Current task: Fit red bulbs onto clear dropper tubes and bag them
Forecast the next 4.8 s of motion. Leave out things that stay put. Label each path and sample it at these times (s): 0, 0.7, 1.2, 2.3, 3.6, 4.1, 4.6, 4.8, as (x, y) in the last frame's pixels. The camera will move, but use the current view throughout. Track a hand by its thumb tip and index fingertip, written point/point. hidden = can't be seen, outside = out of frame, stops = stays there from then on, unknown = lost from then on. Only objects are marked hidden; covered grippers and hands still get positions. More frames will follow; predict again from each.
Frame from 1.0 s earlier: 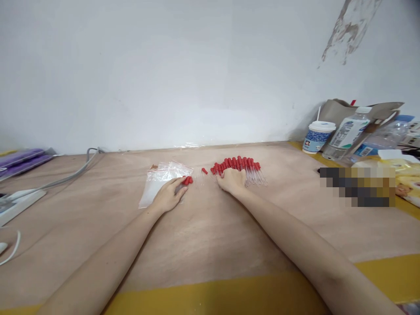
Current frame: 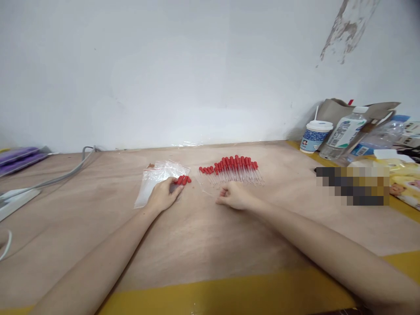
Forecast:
red rubber bulb: (180, 181) (177, 180) (167, 177) (208, 203) (207, 206) (207, 203) (213, 163) (212, 166)
clear dropper tube: (210, 194) (227, 201) (225, 200) (219, 203) (219, 206) (219, 204) (217, 172) (215, 174)
left hand: (182, 186)/(179, 181) (174, 183)/(178, 178) (170, 178)/(169, 175) (211, 204)/(212, 205) (212, 209)/(213, 209) (211, 207)/(210, 200) (182, 186)/(182, 179) (181, 186)/(183, 182)
right hand: (218, 201)/(222, 201) (228, 202)/(232, 203) (229, 199)/(233, 201) (224, 205)/(216, 205) (225, 207)/(221, 207) (224, 205)/(225, 208) (218, 173)/(220, 179) (215, 173)/(218, 176)

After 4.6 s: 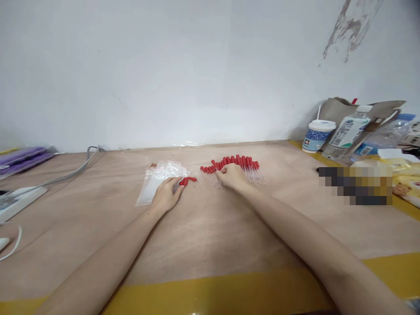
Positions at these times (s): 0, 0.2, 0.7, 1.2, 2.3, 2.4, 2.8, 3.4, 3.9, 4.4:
red rubber bulb: (182, 182) (181, 183) (177, 183) (202, 193) (207, 198) (208, 200) (209, 204) (207, 204) (208, 205) (207, 201)
clear dropper tube: hidden hidden (202, 182) (227, 197) (219, 199) (219, 200) (220, 203) (220, 203) stops
left hand: (183, 185)/(184, 179) (183, 185)/(185, 181) (178, 185)/(180, 181) (198, 197)/(203, 191) (211, 202)/(213, 202) (212, 202)/(213, 203) (214, 206)/(216, 207) (212, 208)/(215, 205) (213, 208)/(216, 205) (206, 205)/(212, 196)
right hand: (219, 172)/(221, 179) (217, 172)/(219, 176) (200, 182)/(204, 184) (231, 204)/(233, 197) (224, 203)/(222, 203) (224, 203)/(222, 203) (225, 203)/(222, 205) (226, 203)/(223, 205) (223, 205)/(222, 208) (219, 206)/(224, 214)

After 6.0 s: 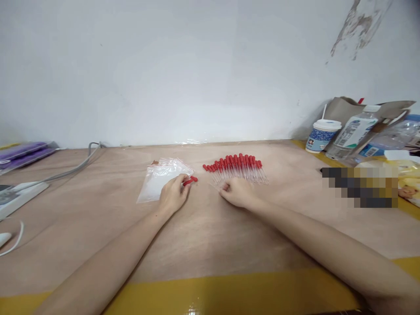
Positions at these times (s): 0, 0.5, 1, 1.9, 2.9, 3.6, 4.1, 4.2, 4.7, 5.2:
red rubber bulb: (188, 182) (203, 194) (208, 196) (210, 202) (214, 201) hidden hidden hidden hidden hidden
red rubber bulb: (194, 179) (194, 179) (194, 179) (194, 179) (194, 179) (194, 179) (196, 177) (196, 179) (200, 184) (204, 190)
clear dropper tube: (217, 187) (228, 196) (222, 197) (221, 202) (224, 200) (220, 173) hidden hidden hidden hidden
clear dropper tube: hidden hidden hidden hidden hidden hidden (201, 173) (201, 173) (229, 195) (235, 193)
left hand: (189, 184)/(190, 179) (207, 195)/(206, 195) (211, 200)/(211, 197) (214, 204)/(216, 202) (208, 198)/(209, 189) (197, 188)/(198, 178) (196, 188)/(197, 182) (196, 188)/(198, 183) (198, 188)/(201, 182) (206, 191)/(206, 192)
right hand: (224, 190)/(224, 191) (231, 194)/(232, 197) (226, 200)/(224, 200) (228, 202)/(223, 202) (228, 198)/(227, 201) (220, 169)/(224, 173) (202, 173)/(204, 174) (203, 173)/(204, 174) (239, 197)/(241, 199) (236, 194)/(237, 196)

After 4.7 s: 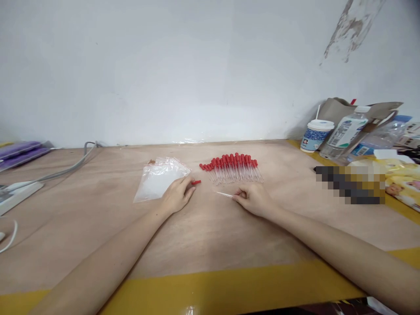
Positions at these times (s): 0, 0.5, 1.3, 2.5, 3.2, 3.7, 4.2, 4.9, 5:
red rubber bulb: (196, 183) (200, 189) (207, 197) (207, 201) (207, 194) (207, 162) hidden hidden hidden
clear dropper tube: (225, 194) (231, 192) (217, 198) (219, 201) (218, 195) (211, 171) hidden hidden hidden
small clear zip bag: hidden hidden hidden hidden (160, 182) (158, 183) (157, 184) (213, 201) (213, 201)
left hand: (195, 187)/(197, 182) (202, 190)/(203, 191) (210, 200)/(212, 201) (212, 206)/(213, 203) (204, 194)/(204, 185) (175, 183)/(168, 174) (169, 179)/(169, 175) (208, 218)/(212, 197) (208, 218)/(212, 197)
right hand: (235, 196)/(236, 197) (232, 193)/(232, 195) (224, 199)/(218, 200) (225, 202)/(221, 204) (226, 196)/(220, 198) (210, 170)/(214, 175) (213, 177)/(217, 182) (237, 195)/(230, 193) (236, 197)/(230, 198)

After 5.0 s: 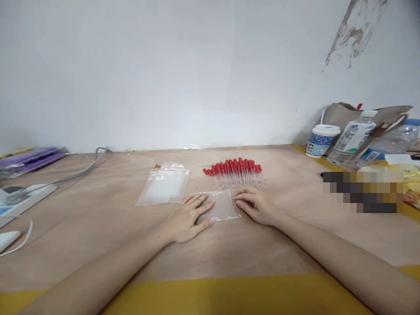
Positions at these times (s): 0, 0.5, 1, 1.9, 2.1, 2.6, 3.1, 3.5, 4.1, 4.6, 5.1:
dropper with red bulb: hidden hidden hidden (247, 180) (241, 190) (227, 204) (225, 204) (223, 206) (224, 211) (219, 210) (219, 210)
left hand: (211, 223)/(215, 202) (205, 215)/(210, 201) (202, 218)/(208, 203) (204, 215)/(208, 198) (204, 214)/(208, 197) (207, 214)/(212, 204) (208, 214)/(212, 200) (210, 214)/(214, 204) (208, 214)/(208, 209) (207, 214)/(206, 212) (205, 213)/(210, 206)
right hand: (239, 202)/(233, 203) (240, 237)/(225, 221) (235, 172)/(233, 173) (256, 166)/(254, 171) (250, 181)/(249, 183) (237, 206)/(235, 201) (235, 205)/(236, 203) (232, 200)/(231, 206) (236, 200)/(242, 202) (240, 194)/(241, 192) (228, 160)/(229, 160)

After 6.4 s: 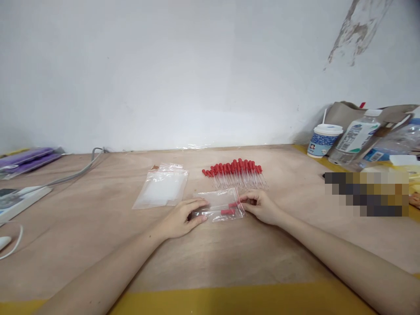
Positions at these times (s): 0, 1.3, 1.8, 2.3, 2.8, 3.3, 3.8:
dropper with red bulb: (227, 207) (219, 209) stops
dropper with red bulb: hidden (254, 174) (249, 195) (227, 204) (218, 206) stops
dropper with red bulb: hidden hidden hidden hidden hidden (244, 171) (255, 187)
right hand: (239, 204)/(236, 204) (261, 162)/(262, 164) (255, 184)/(258, 186) (238, 202)/(236, 201) (243, 183)/(240, 183) (239, 157)/(240, 158) (265, 176)/(265, 179)

